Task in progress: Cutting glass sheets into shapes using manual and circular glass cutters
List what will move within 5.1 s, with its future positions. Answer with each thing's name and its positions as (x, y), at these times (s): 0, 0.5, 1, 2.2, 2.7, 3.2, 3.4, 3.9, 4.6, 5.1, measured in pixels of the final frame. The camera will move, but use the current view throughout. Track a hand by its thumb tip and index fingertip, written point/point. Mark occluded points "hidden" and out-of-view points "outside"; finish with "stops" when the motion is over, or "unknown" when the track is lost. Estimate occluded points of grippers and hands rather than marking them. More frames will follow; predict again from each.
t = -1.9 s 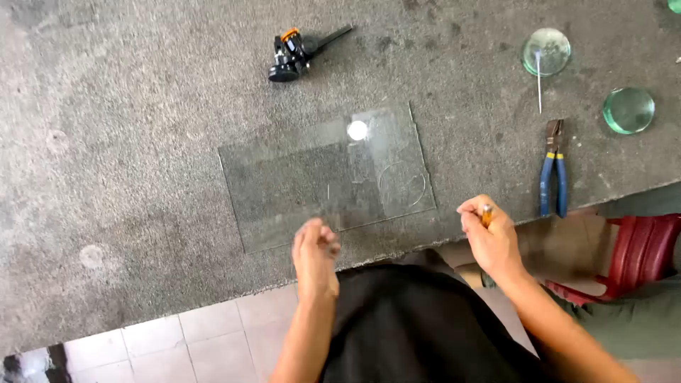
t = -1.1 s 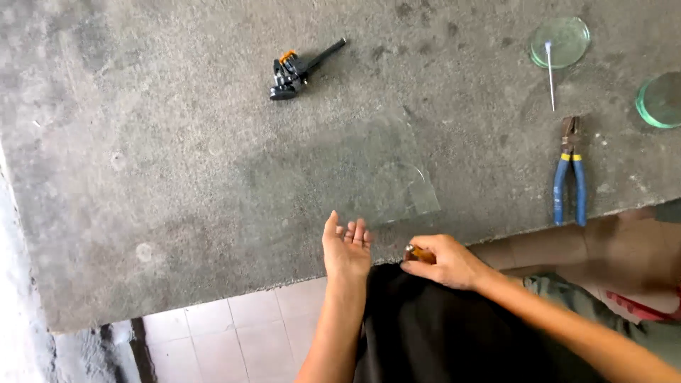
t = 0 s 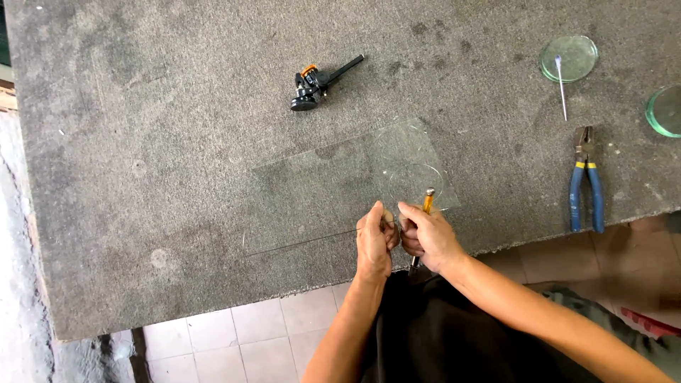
rectangular glass sheet: (346, 187) (340, 188) (340, 199) (343, 201) (342, 197) (341, 197) (327, 200) (325, 199) (275, 206) (279, 202)
orange pen-style glass cutter: (422, 223) (499, 250) (429, 199) (408, 153) (426, 133) (437, 154) (439, 157) (521, 152) (488, 173) (554, 183)
clear glass disc piece: hidden hidden hidden hidden hidden hidden hidden (477, 177) (452, 169) (437, 174)
left hand: (378, 203)/(393, 226) (370, 213)/(385, 236) (364, 226)/(382, 250) (364, 229)/(377, 255) (365, 226)/(379, 251) (367, 218)/(390, 240) (364, 219)/(389, 241) (375, 216)/(388, 214) (328, 216)/(337, 212) (373, 235)/(378, 243)
right hand: (398, 203)/(405, 229) (498, 216)/(469, 235) (426, 200)/(418, 200) (411, 154)/(399, 155) (425, 136)/(418, 142) (413, 164)/(403, 169) (418, 170)/(407, 174) (490, 159)/(488, 166) (471, 177)/(464, 190) (519, 183)/(515, 180)

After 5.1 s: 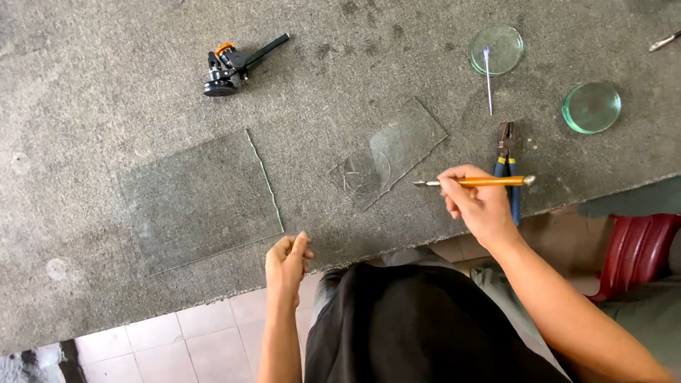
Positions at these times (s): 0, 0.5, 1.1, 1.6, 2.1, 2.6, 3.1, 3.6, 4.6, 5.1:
orange pen-style glass cutter: (476, 182) (434, 177) (428, 179) (443, 199) (445, 219) (430, 196) (436, 204) (464, 195) (384, 255) (386, 265)
clear glass disc piece: (368, 170) (368, 170) (366, 169) (372, 166) (365, 168) (356, 178) (347, 176) (341, 201) (336, 203) (348, 205)
left hand: (304, 234)/(310, 241) (349, 202)/(349, 201) (353, 197)/(348, 198) (354, 191)/(349, 198) (357, 177)/(354, 178) (349, 183)/(346, 185) (338, 189)/(335, 191) (345, 216)/(342, 211) (338, 209)/(315, 194) (336, 211)/(312, 201)
right hand: (444, 181)/(441, 178) (413, 168)/(415, 168) (406, 171)/(416, 174) (420, 191)/(429, 193) (445, 207)/(444, 223) (429, 191)/(427, 198) (437, 212)/(438, 219) (446, 185)/(436, 200) (369, 234)/(371, 239) (359, 243)/(362, 250)

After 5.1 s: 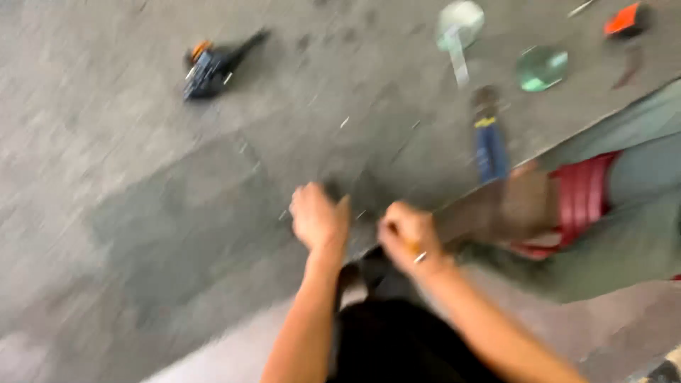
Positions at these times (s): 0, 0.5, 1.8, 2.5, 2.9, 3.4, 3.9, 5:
orange pen-style glass cutter: (406, 245) hidden (466, 340) (461, 295) (489, 241) (565, 104) (534, 131) (415, 198)
clear glass disc piece: (353, 197) hidden (384, 320) (422, 286) (458, 211) (548, 73) (510, 84) (510, 84)
clear glass disc piece: (388, 133) (388, 133) (388, 133) (388, 133) (377, 139) (385, 138) (362, 150) (356, 174)
right hand: (374, 230)/(379, 236) (443, 178)/(441, 187) (471, 344)/(469, 351) (442, 298)/(438, 301) (469, 226)/(471, 236) (544, 93)/(553, 101) (516, 126)/(508, 137) (395, 200)/(390, 196)

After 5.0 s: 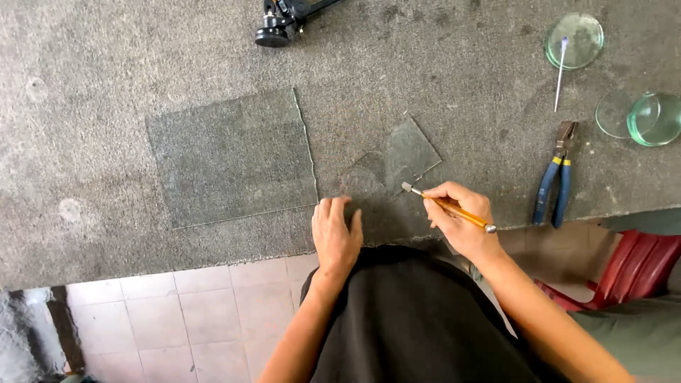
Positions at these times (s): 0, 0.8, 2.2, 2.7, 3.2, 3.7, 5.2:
orange pen-style glass cutter: (450, 207) (453, 204) (473, 220) (488, 213) (437, 291) (436, 316) (469, 109)
clear glass disc piece: (400, 160) (396, 168) (409, 150) (418, 173) (402, 238) (400, 267) (379, 210)
left hand: (358, 211)/(351, 200) (362, 208)/(351, 201) (406, 160)/(381, 131) (411, 168)/(407, 161) (389, 233)/(383, 231) (387, 266)/(380, 264) (353, 226)/(350, 221)
right hand: (428, 203)/(424, 196) (426, 197)/(423, 194) (445, 214)/(447, 209) (494, 221)/(481, 220) (438, 297)/(429, 291) (439, 319)/(431, 310) (501, 174)/(529, 168)

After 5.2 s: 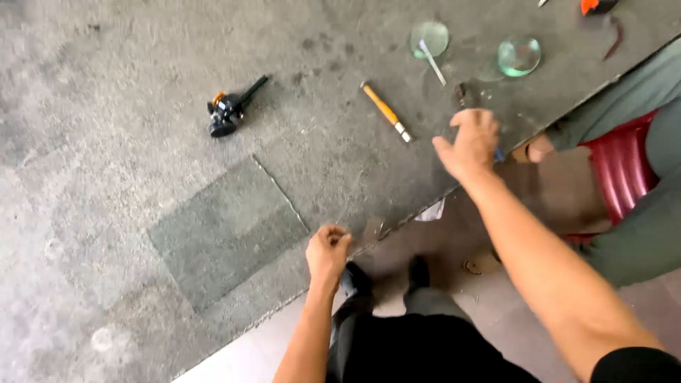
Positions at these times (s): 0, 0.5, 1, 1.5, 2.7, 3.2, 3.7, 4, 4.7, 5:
blue-handled pliers: (471, 115) (480, 137) (432, 281) (405, 276) (426, 269) (422, 267) (422, 277) (429, 287) (425, 262) (427, 262)
clear glass disc piece: (362, 218) (372, 222) (371, 222) (371, 220) (380, 216) (379, 216) (383, 226) (376, 206) (373, 222) (374, 221)
left hand: (347, 241)/(344, 239) (360, 223)/(355, 222) (362, 230)/(336, 216) (364, 227)/(334, 214) (376, 226)/(359, 205) (376, 226)/(356, 205) (375, 221)/(371, 223) (368, 223)/(365, 221) (369, 221)/(356, 191) (368, 220)/(356, 191)
right hand: (436, 144)/(452, 129) (483, 159)/(484, 160) (435, 303)/(429, 295) (407, 296)/(403, 288) (435, 290)/(428, 287) (427, 283)/(425, 281) (427, 296)/(424, 294) (439, 309)/(428, 299) (435, 280)/(432, 280) (435, 278)/(435, 279)

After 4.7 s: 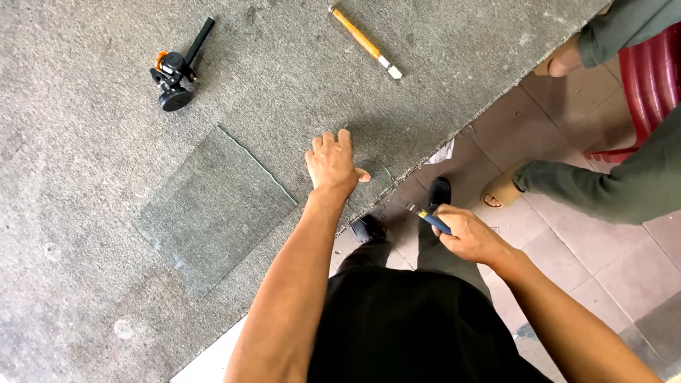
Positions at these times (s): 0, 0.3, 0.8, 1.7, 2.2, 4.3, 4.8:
blue-handled pliers: (429, 218) (430, 217) (441, 185) (464, 120) (450, 84) (452, 83) hidden
clear glass disc piece: (368, 179) (369, 178) (369, 170) (370, 153) (438, 63) hidden hidden
left hand: (364, 178)/(344, 146) (363, 178)/(345, 147) (365, 190)/(346, 155) (366, 165)/(364, 163) (452, 74)/(448, 74) (421, 129)/(404, 129) unknown
right hand: (442, 234)/(439, 235) (442, 232)/(441, 233) (446, 267)/(451, 263) (467, 144)/(474, 140) (468, 109)/(460, 15) outside unknown

